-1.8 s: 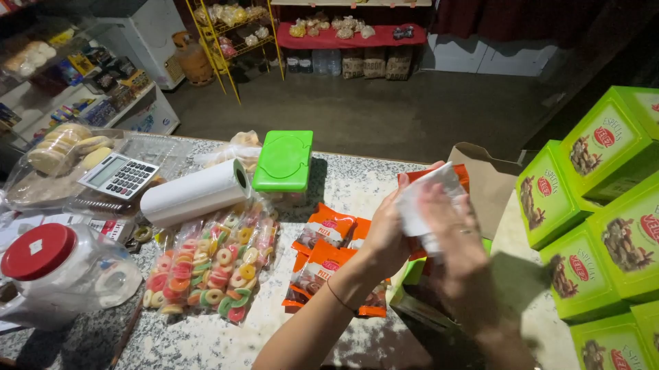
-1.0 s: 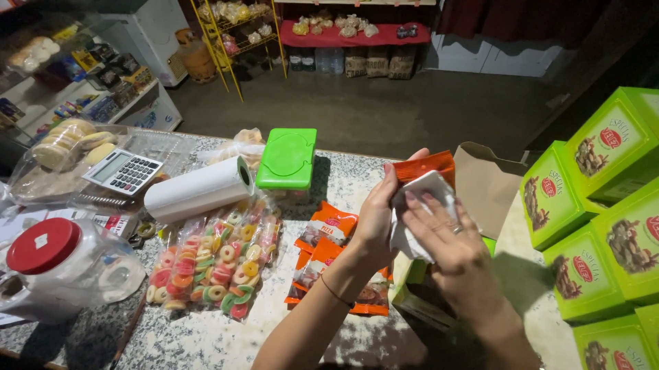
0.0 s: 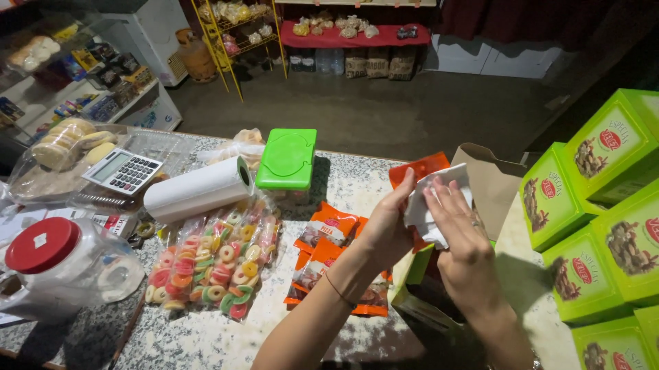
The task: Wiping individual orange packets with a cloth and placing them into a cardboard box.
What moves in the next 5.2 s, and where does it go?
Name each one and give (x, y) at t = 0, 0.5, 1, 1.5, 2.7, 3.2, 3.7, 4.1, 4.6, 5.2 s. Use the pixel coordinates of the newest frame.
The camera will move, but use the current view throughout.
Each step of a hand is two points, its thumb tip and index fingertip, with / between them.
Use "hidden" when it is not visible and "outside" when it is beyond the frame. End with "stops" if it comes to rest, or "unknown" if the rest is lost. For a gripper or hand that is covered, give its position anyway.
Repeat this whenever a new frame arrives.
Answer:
white wiping cloth: (435, 200) (413, 214) (450, 201) (401, 223) (427, 202) (473, 204) (445, 224) (526, 203) (556, 224) (448, 250)
orange pizza seasoning packet: (422, 190) (421, 187) (415, 195) (412, 189) (392, 182) (397, 181) (433, 185) (460, 201) (501, 240) (437, 270)
left hand: (415, 168)/(434, 191) (390, 161)/(426, 192) (391, 163)/(433, 170) (376, 158)/(413, 169) (354, 156)/(409, 153) (356, 156)/(413, 151) (410, 181)/(431, 153) (422, 201)/(439, 175) (430, 212)/(443, 208) (420, 232)/(431, 219)
right hand: (464, 250)/(428, 191) (441, 255)/(400, 209) (479, 240)/(442, 190) (424, 267)/(385, 223) (449, 239)/(417, 208) (488, 225)/(483, 191) (431, 231)/(434, 224) (490, 212)/(526, 258) (527, 235)/(561, 188) (450, 265)/(443, 266)

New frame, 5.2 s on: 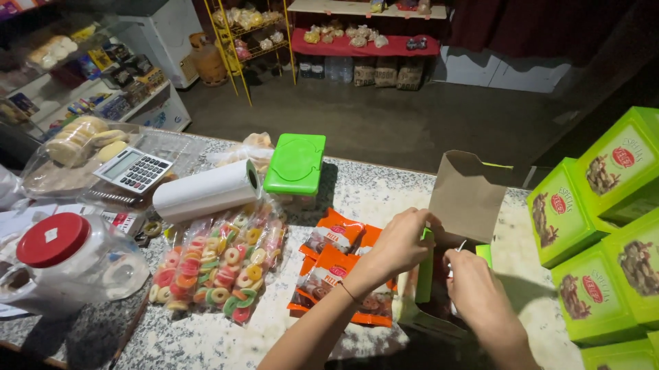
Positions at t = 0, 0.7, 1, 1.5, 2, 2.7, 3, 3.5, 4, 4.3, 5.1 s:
white wiping cloth: (455, 262) (479, 256) (578, 233) (625, 234) (540, 220) (468, 218) (459, 213) (462, 211) (479, 203) (488, 206) (457, 217)
orange pizza seasoning packet: (329, 277) (329, 277) (329, 277) (350, 274) (474, 218) (459, 201) (450, 208) (465, 211) (502, 246) (500, 238) (459, 218)
left hand: (428, 243)/(438, 230) (432, 238)/(435, 224) (400, 233)/(391, 219) (343, 282)/(334, 248) (405, 201)/(399, 193) (427, 193)/(447, 211) (405, 181)/(456, 201) (401, 184)/(454, 191) (439, 204)/(449, 229) (426, 195)/(460, 201) (403, 183)/(443, 176)
right hand: (456, 278)/(449, 278) (481, 285)/(466, 258) (571, 253)/(570, 224) (605, 239)/(614, 221) (531, 237)/(544, 206) (453, 263)/(439, 213) (454, 262)/(430, 212) (463, 255)/(427, 210) (479, 249)/(462, 195) (513, 241)/(491, 194) (447, 271)/(417, 225)

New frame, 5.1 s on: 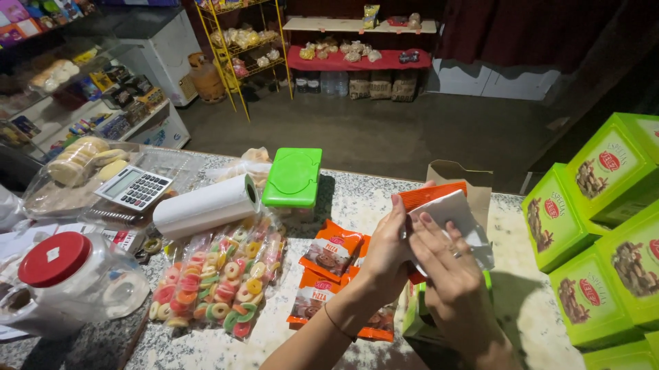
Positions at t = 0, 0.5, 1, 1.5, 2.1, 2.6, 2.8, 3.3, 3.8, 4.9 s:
white wiping cloth: (451, 224) (479, 210) (462, 218) (446, 230) (471, 221) (476, 217) (452, 227) (436, 233) (438, 232) (459, 225)
orange pizza seasoning packet: (432, 221) (425, 226) (422, 220) (425, 220) (420, 222) (421, 216) (418, 215) (409, 206) (407, 207) (391, 202)
left hand: (397, 193)/(435, 184) (383, 191)/(418, 177) (393, 188)/(395, 225) (392, 193)/(439, 227) (396, 197)/(443, 218) (391, 193)/(442, 200) (394, 197)/(432, 203) (381, 189)/(436, 208) (378, 190)/(412, 217) (362, 185)/(422, 190)
right hand: (444, 278)/(412, 233) (502, 247)/(478, 205) (473, 266)/(440, 215) (445, 274)/(408, 231) (474, 263)/(437, 216) (500, 258)/(471, 211) (459, 268)/(423, 224) (438, 285)/(401, 232) (447, 272)/(412, 229) (455, 255)/(427, 234)

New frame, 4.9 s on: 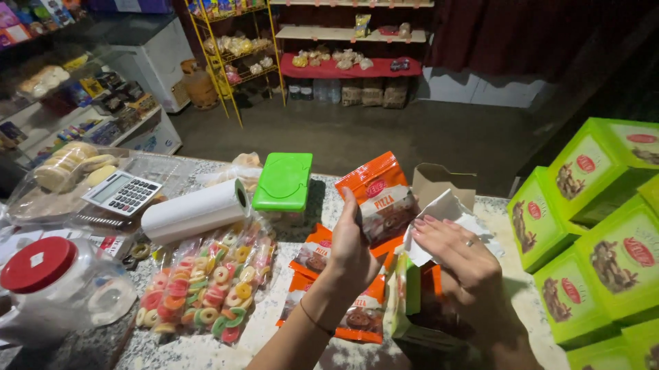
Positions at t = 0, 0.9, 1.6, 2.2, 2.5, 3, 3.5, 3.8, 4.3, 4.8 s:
white wiping cloth: (445, 224) (454, 264) (421, 246) (445, 221) (447, 215) (449, 214) (458, 205) (476, 212) (435, 222) (433, 212)
orange pizza seasoning packet: (379, 202) (429, 204) (401, 205) (426, 212) (415, 222) (416, 224) (427, 244) (438, 242) (417, 214) (414, 225)
left hand: (350, 186)/(409, 191) (388, 197)/(388, 178) (377, 193)/(375, 223) (384, 207)/(442, 211) (385, 212)/(444, 205) (394, 213)/(445, 212) (426, 225)/(439, 234) (419, 213)/(438, 214) (379, 196)/(413, 176) (396, 204)/(420, 184)
right hand: (441, 254)/(414, 233) (449, 234)/(457, 229) (406, 274)/(387, 258) (416, 266)/(405, 224) (416, 259)/(417, 213) (412, 254)/(420, 210) (452, 245)/(447, 207) (488, 229)/(483, 198) (409, 266)/(401, 225) (430, 247)/(413, 215)

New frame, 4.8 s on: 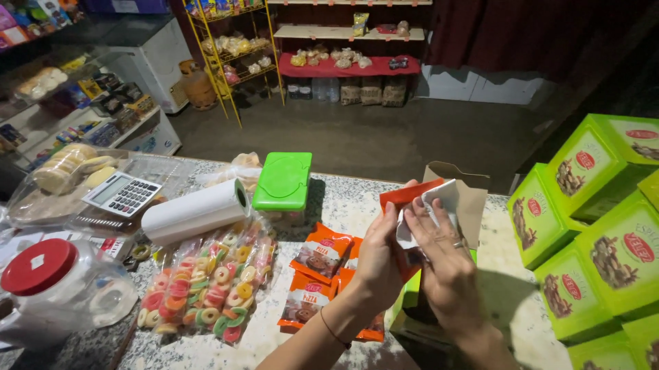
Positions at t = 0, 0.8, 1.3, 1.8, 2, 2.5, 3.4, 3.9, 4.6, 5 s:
white wiping cloth: (430, 211) (432, 213) (410, 227) (441, 209) (428, 213) (396, 233) (394, 236) (444, 204) (451, 204) (500, 227)
orange pizza seasoning packet: (412, 224) (411, 234) (400, 210) (397, 216) (389, 211) (388, 205) (385, 201) (383, 206) (439, 217) (450, 226)
left hand: (394, 203)/(417, 183) (390, 199)/(411, 219) (372, 194)/(391, 174) (360, 191)/(383, 171) (349, 190)/(372, 170) (360, 186)/(403, 185) (349, 186)/(378, 188) (350, 185)/(403, 180) (386, 215)/(438, 188) (420, 227)/(422, 191)
right hand: (428, 246)/(410, 213) (423, 244)/(424, 214) (420, 271)/(389, 234) (451, 247)/(425, 211) (436, 254)/(408, 223) (402, 282)/(373, 240) (399, 266)/(372, 247) (477, 252)/(434, 210) (430, 253)/(440, 211) (466, 234)/(472, 246)

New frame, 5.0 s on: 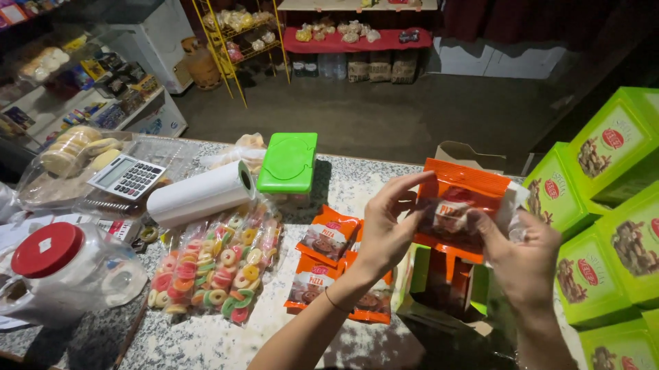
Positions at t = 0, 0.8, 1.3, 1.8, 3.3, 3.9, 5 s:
white wiping cloth: (514, 211) (444, 235) (512, 229) (475, 224) (510, 199) (446, 205) (459, 193)
orange pizza seasoning packet: (460, 210) (445, 279) (450, 281) hidden hidden hidden hidden
orange pizza seasoning packet: (327, 235) (327, 235) (327, 235) (327, 235) (408, 192) (442, 197) (433, 215)
open green cardboard box: (443, 283) (442, 275) (446, 277) (445, 267) (442, 272) stops
left hand: (428, 210)/(432, 173) (433, 245)/(435, 231) (428, 254)/(435, 260) (453, 281)/(444, 290) (408, 179)/(407, 176) (396, 179)/(420, 177) (402, 185)/(420, 170)
right hand: (477, 217)/(482, 230) (453, 263)/(450, 244) (511, 230)/(523, 213) (498, 240)/(476, 216) (511, 212)/(509, 174) (442, 235)/(406, 197) (445, 221)/(466, 175)

